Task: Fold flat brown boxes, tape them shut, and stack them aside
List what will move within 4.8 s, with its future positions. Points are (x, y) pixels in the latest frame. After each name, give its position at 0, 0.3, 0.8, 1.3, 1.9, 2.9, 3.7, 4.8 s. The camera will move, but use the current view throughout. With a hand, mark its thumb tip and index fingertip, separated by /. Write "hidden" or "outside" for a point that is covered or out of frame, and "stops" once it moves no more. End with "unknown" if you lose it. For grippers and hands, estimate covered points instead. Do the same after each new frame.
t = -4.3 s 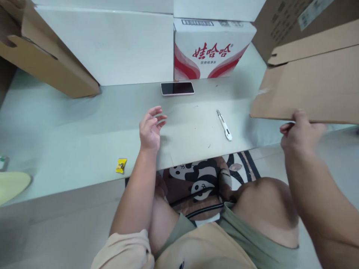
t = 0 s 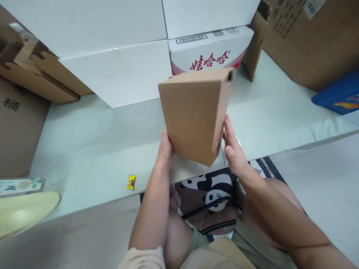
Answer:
brown cardboard box: (195, 116) (209, 121) (191, 152) (196, 147) (199, 142) (198, 141) (198, 142) (190, 141)
white utility knife: hidden hidden (231, 132) (232, 134) (272, 154) (252, 160) (259, 154) (243, 134)
left hand: (166, 124)/(179, 129) (191, 136)/(192, 154) (169, 134)/(175, 128) (167, 132)/(176, 126) (170, 133)/(178, 125) (170, 136)/(178, 125) (171, 136)/(178, 124) (162, 135)/(160, 124)
right hand: (225, 149)/(224, 119) (236, 142)/(229, 123) (212, 167)/(198, 156) (235, 144)/(234, 145) (280, 201)/(270, 152) (244, 161)/(233, 160) (248, 155)/(238, 156) (231, 150)/(234, 134)

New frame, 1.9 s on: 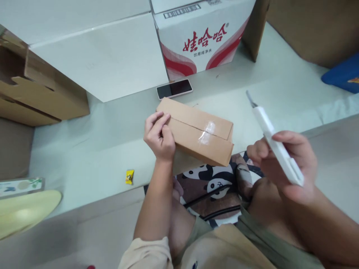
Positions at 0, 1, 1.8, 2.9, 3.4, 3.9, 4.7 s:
brown cardboard box: (195, 133) (194, 131) (194, 133) (186, 132) (186, 124) (223, 96) (203, 113)
white utility knife: (276, 142) (252, 150) (261, 143) (243, 122) (242, 119) stops
left hand: (163, 125)/(171, 115) (163, 128)/(171, 115) (164, 128)/(172, 115) (155, 127)/(151, 115) (159, 120)/(157, 119) (177, 125)/(167, 122) (162, 116)/(159, 124)
right hand: (282, 193)/(273, 140) (243, 151)/(231, 151) (248, 144)/(236, 146) (231, 140)/(234, 123) (214, 162)/(212, 134) (254, 127)/(238, 117) (212, 172)/(210, 142)

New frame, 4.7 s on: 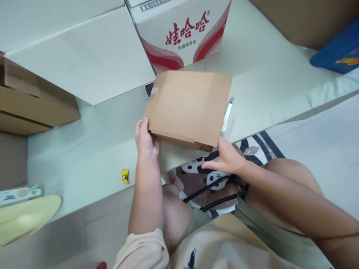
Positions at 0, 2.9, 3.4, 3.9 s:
brown cardboard box: (188, 108) (213, 140) (215, 188) (206, 147)
right hand: (200, 165)/(198, 136) (254, 130)/(230, 119) (239, 129)/(218, 118) (234, 118)/(218, 113)

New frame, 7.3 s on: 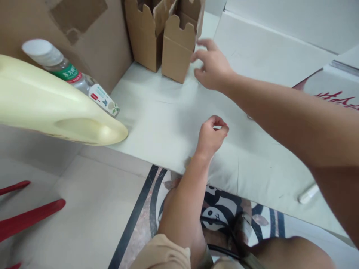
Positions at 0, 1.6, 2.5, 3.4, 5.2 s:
brown cardboard box: (182, 43) (264, 154) (258, 157) (245, 126) (296, 157)
white utility knife: (309, 194) (309, 194) (309, 194) (309, 194) outside
left hand: (226, 128)/(223, 127) (291, 123)/(270, 131) (267, 130)/(276, 126) (263, 122)/(256, 114) (332, 188)/(350, 181)
right hand: (200, 69)/(194, 66) (305, 177)/(310, 169) (350, 198)/outside (339, 207)/(323, 176) outside

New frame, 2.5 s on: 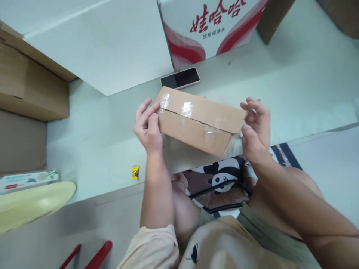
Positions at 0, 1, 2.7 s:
brown cardboard box: (199, 123) (172, 104) (218, 104)
white utility knife: (251, 122) (251, 122) (308, 133)
left hand: (153, 114)/(158, 105) (138, 114)/(137, 106) (209, 138)/(223, 120)
right hand: (244, 129)/(248, 103) (232, 146)/(224, 119) (290, 128)/(299, 130)

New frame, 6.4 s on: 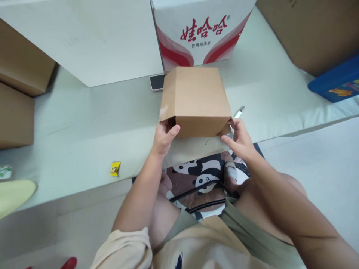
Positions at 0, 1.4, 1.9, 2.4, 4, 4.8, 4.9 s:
brown cardboard box: (195, 101) (196, 126) (221, 164) (193, 111) (248, 2) stops
right hand: (221, 136)/(224, 122) (255, 121)/(247, 128) (236, 132)/(242, 133) (266, 114)/(238, 119) (257, 47)/(266, 33) (222, 60)/(212, 52) (194, 73)/(182, 67)

